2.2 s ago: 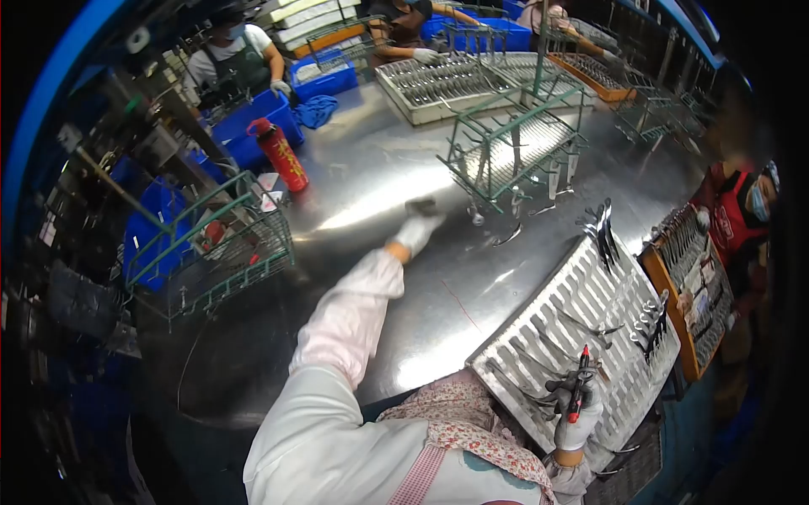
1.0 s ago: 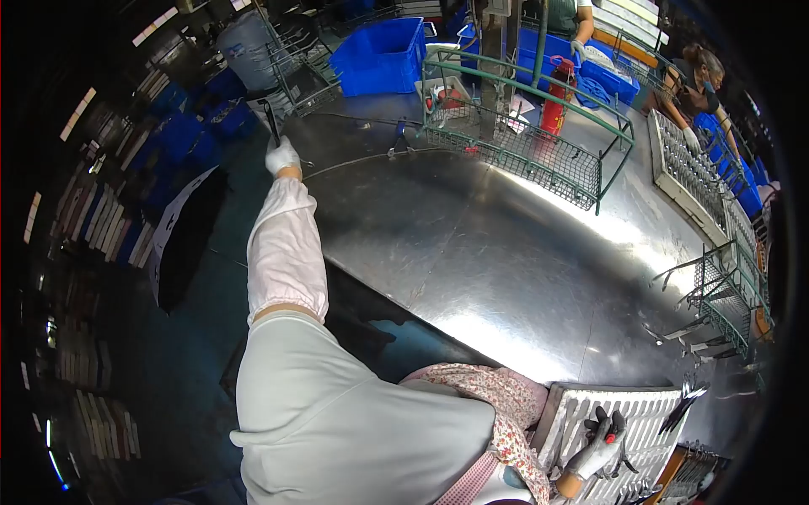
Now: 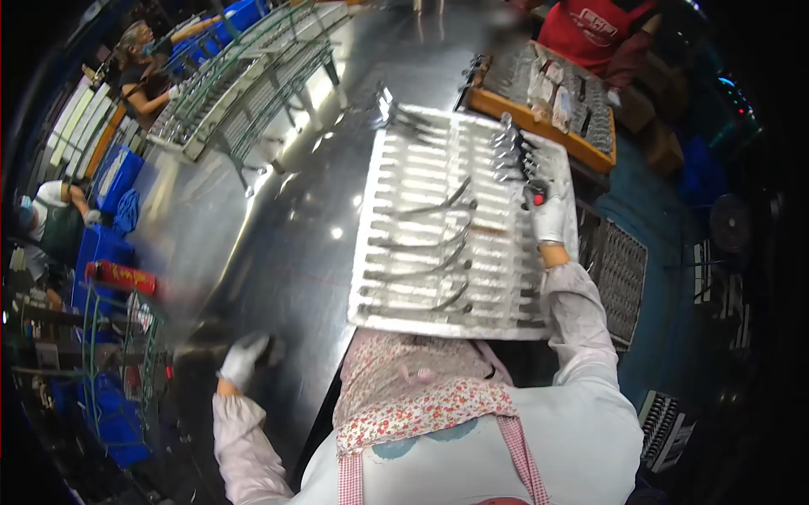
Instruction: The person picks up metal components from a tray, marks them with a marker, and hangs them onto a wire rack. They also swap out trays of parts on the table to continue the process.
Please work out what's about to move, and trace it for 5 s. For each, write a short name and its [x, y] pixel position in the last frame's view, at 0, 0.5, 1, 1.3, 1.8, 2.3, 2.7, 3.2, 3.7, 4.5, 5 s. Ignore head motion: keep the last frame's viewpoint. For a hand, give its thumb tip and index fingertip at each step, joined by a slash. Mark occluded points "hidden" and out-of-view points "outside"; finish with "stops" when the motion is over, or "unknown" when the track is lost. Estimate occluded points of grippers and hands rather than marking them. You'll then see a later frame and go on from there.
black and red marker: [538, 197] [534, 178] [532, 174] [532, 174] [532, 175] [531, 175] [535, 175] [549, 155] [502, 267] [476, 283] [461, 293]
bunch of forked metal handles: [402, 117] [398, 111] [400, 114] [397, 112] [387, 103] [393, 105] [419, 143] [346, 302] [344, 276] [370, 294] [376, 303]
forked metal handle: hidden hidden hidden hidden hidden hidden [517, 178] [521, 160] [511, 240] [445, 262] [423, 283]
left hand: [265, 338]/[275, 339] [398, 128]/[401, 118] [404, 138]/[404, 135] [403, 117]/[396, 117] [402, 109]/[400, 100] [407, 112]/[407, 115] [416, 161]/[410, 161] [358, 317]/[352, 299] [332, 288]/[363, 282] [316, 290]/[369, 278] [312, 292]/[375, 283]
right hand: [523, 190]/[533, 182] [512, 183]/[527, 168] [513, 183]/[526, 167] [514, 184]/[527, 168] [513, 185]/[526, 170] [510, 188]/[525, 169] [517, 182]/[528, 169] [548, 146]/[542, 144] [510, 273]/[500, 267] [443, 295]/[459, 267] [436, 316]/[445, 289]

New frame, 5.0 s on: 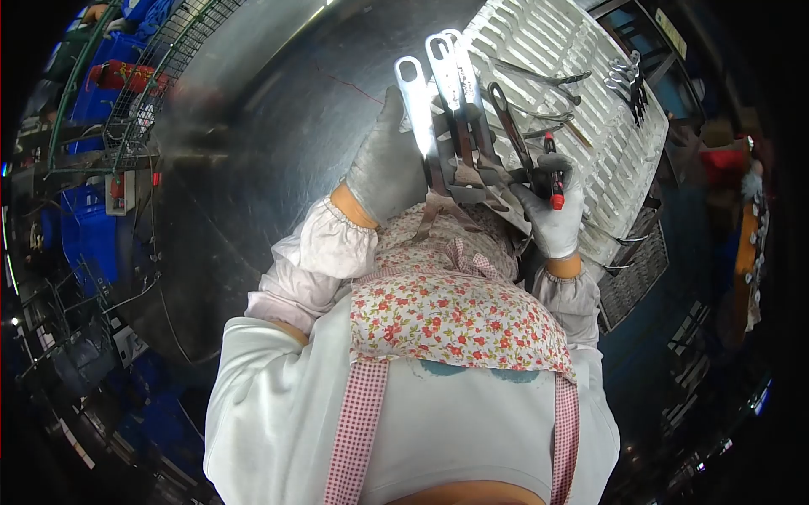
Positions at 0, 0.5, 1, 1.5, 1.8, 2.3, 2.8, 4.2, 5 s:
black and red marker: [554, 177] [553, 191] [553, 108] [560, 122] [586, 175] [568, 201] [596, 153] [563, 102] [553, 101]
bunch of forked metal handles: [451, 136] [457, 139] [418, 102] [389, 92] [408, 128] [406, 159] [408, 151] [415, 156] [435, 165]
forked metal handle: [516, 141] [521, 147] [522, 119] [525, 111] [530, 159] [516, 163] [530, 146] [553, 99] [534, 103]
left hand: [387, 82]/[469, 110] [389, 80]/[467, 102] [360, 51]/[424, 54] [390, 82]/[411, 76] [416, 142]/[419, 118] [407, 181]/[421, 163] [404, 177]/[421, 161] [416, 182]/[438, 178] [427, 199]/[448, 177]
right hand: [513, 187]/[538, 163] [517, 185]/[535, 169] [537, 116]/[526, 111] [528, 111]/[532, 104] [531, 198]/[534, 188] [520, 213]/[507, 181] [529, 165]/[550, 157] [535, 104]/[524, 97] [526, 84]/[531, 82]

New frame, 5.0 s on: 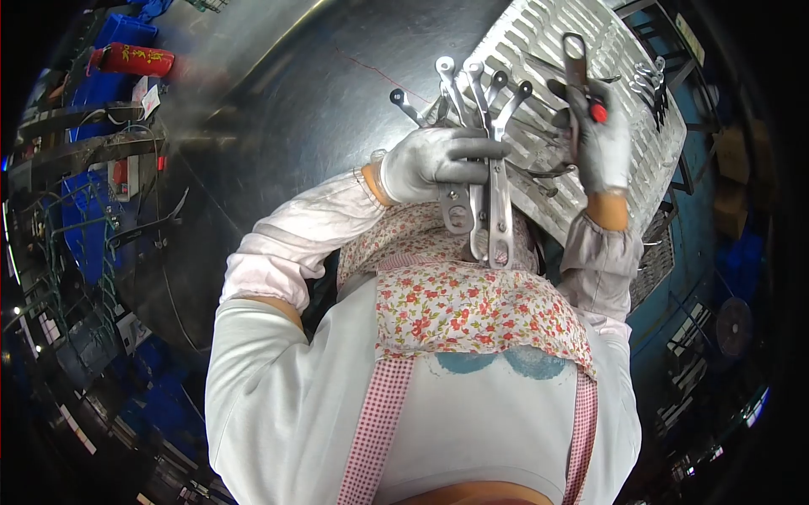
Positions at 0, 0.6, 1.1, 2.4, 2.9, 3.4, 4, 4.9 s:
black and red marker: [595, 107] [606, 163] [598, 137] [467, 69] [381, 45] [168, 51] [161, 66] [585, 28]
bunch of forked metal handles: [475, 162] [444, 132] [391, 114] [140, 301] [153, 293] [123, 211] [151, 167] hidden
forked metal handle: [576, 107] [547, 129] [528, 134] [459, 69] [365, 35] [157, 66] [141, 86] hidden
left hand: [465, 197]/[489, 176] [447, 171]/[464, 136] [397, 138]/[401, 119] [130, 295]/[131, 283] [149, 284]/[146, 283] [112, 207]/[108, 205] [111, 174]/[117, 167] [160, 268]/[171, 259]
right hand: [571, 88]/[574, 85] [547, 170]/[551, 161] [535, 158]/[540, 143] [445, 67]/[453, 52] [362, 53]/[359, 23] [161, 72]/[161, 65] [148, 82]/[147, 81] [576, 24]/[584, 2]

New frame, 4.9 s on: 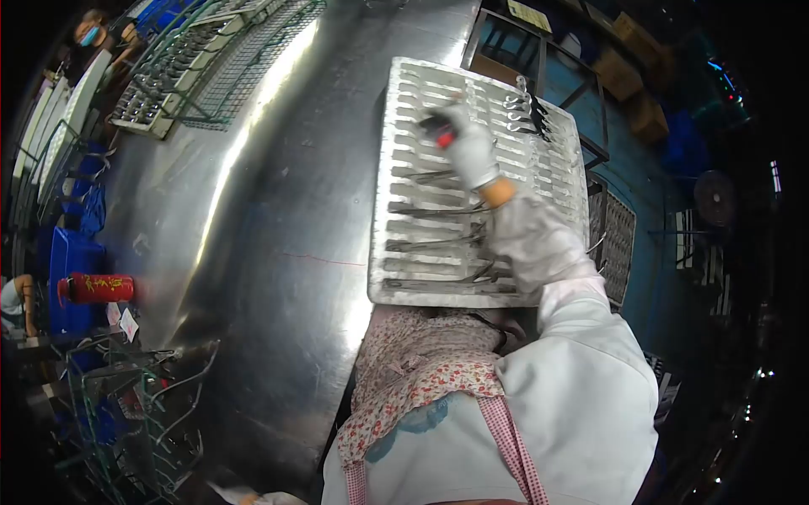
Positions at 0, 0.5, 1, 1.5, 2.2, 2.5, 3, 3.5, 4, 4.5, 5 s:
black and red marker: [444, 136] [545, 110] [554, 198] [541, 199] [546, 197] [550, 197] [548, 196] [547, 196] [541, 199] [566, 202] [558, 169]
bunch of forked metal handles: [531, 111] [531, 111] [531, 106] [511, 98] [517, 104] [509, 99] [508, 99] [513, 93] [513, 55] [458, 173] [390, 253]
forked metal handle: hidden [530, 121] [558, 188] [557, 191] [563, 190] [566, 190] [564, 190] [564, 189] [552, 190] [548, 192] [543, 192]
left hand: [209, 471]/[215, 462] [354, 315]/[363, 323] [541, 127]/[544, 120] [544, 125]/[539, 122] [540, 101]/[536, 96] [527, 94]/[519, 92] [510, 96]/[514, 91] [518, 85]/[518, 80] [552, 85]/[547, 83] [517, 179]/[506, 186] [428, 288]/[427, 283]
right hand: [435, 137]/[431, 112] [542, 112]/[540, 109] [541, 212]/[537, 195] [531, 207]/[528, 195] [535, 208]/[536, 200] [539, 207]/[539, 201] [535, 208]/[535, 199] [536, 208]/[535, 199] [531, 210]/[530, 191] [541, 196]/[558, 190] [539, 179]/[554, 175]

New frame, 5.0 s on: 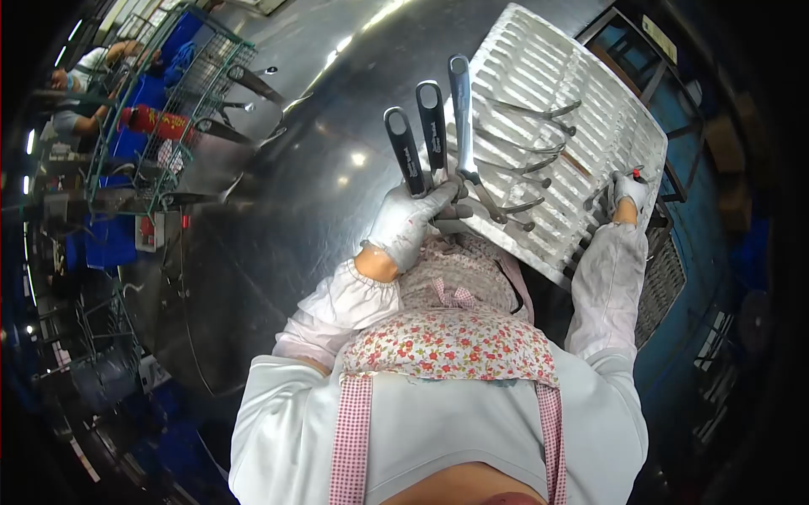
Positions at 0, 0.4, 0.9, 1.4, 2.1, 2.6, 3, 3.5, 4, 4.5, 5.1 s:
black and red marker: [635, 175] [626, 171] [538, 198] [560, 212] [541, 181] [561, 170] [581, 213] [585, 238] [588, 222] [593, 183] [536, 96]
bunch of forked metal handles: [436, 154] [423, 167] [451, 184] [451, 180] [417, 166] [403, 165] [382, 149] [413, 197] [417, 193] [421, 196] [428, 199]
forked metal handle: [612, 189] [612, 183] [510, 177] [526, 185] [520, 172] [535, 146] [519, 200] [522, 204] [524, 190] [531, 183] [533, 125]
left hand: [452, 179]/[456, 182] [428, 185]/[439, 187] [433, 166]/[470, 181] [415, 146]/[463, 148] [378, 133]/[435, 139] [350, 133]/[421, 145] [409, 174]/[419, 156] [414, 226]/[428, 215] [407, 220]/[427, 212] [412, 220]/[432, 213] [420, 227]/[444, 225]
right hand: [612, 175]/[629, 180] [607, 180]/[624, 173] [504, 211]/[527, 187] [516, 225]/[535, 199] [526, 180]/[524, 165] [532, 164]/[539, 143] [522, 232]/[528, 224] [524, 242]/[524, 234] [524, 225]/[526, 222] [529, 194]/[549, 185] [497, 112]/[513, 84]

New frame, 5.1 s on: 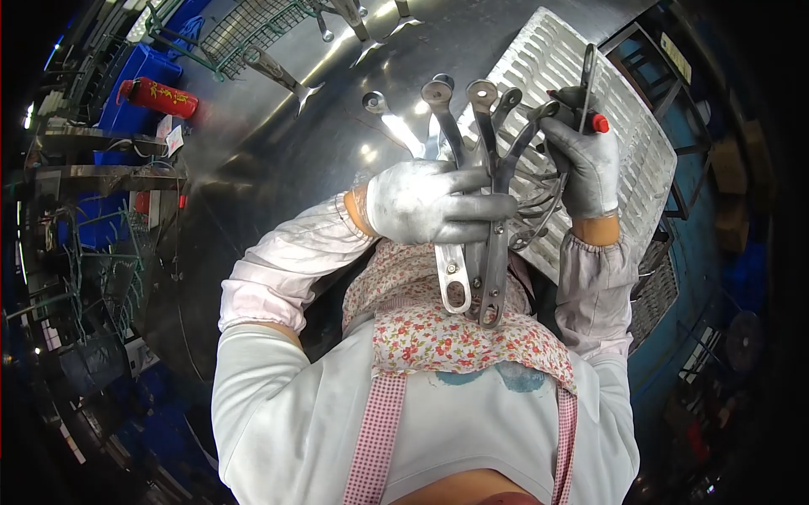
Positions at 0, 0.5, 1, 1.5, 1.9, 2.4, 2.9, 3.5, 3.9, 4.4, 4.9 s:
black and red marker: [582, 111] [600, 133] [632, 123] [565, 156] [588, 172] [683, 238] [669, 200] [594, 142] [639, 196] [584, 275] [571, 121]
bunch of forked metal handles: [465, 199] [479, 206] [464, 187] [474, 188] [481, 181] [547, 58] [497, 133] [519, 213] [472, 176] [478, 177] [489, 178]
forked metal handle: [575, 139] [590, 160] [623, 156] [590, 189] [617, 207] [675, 253] [654, 217] [579, 174] [594, 190] [543, 197] [542, 147]
left hand: [453, 227]/[481, 227] [472, 234]/[493, 236] [470, 212]/[500, 215] [479, 213]/[509, 211] [488, 200]/[513, 199] [564, 72]/[588, 81] [516, 175]/[542, 166] [519, 241]/[543, 239] [487, 201]/[512, 201] [481, 203]/[516, 199] [507, 159]/[522, 175]
right hand: [543, 121]/[559, 95] [561, 134]/[577, 114] [614, 134]/[610, 111] [563, 238]/[557, 161] [594, 253]/[597, 178] [656, 243]/[675, 222] [650, 195]/[660, 181] [569, 141]/[567, 143] [590, 211]/[600, 200] [534, 265]/[530, 253] [540, 117]/[551, 109]

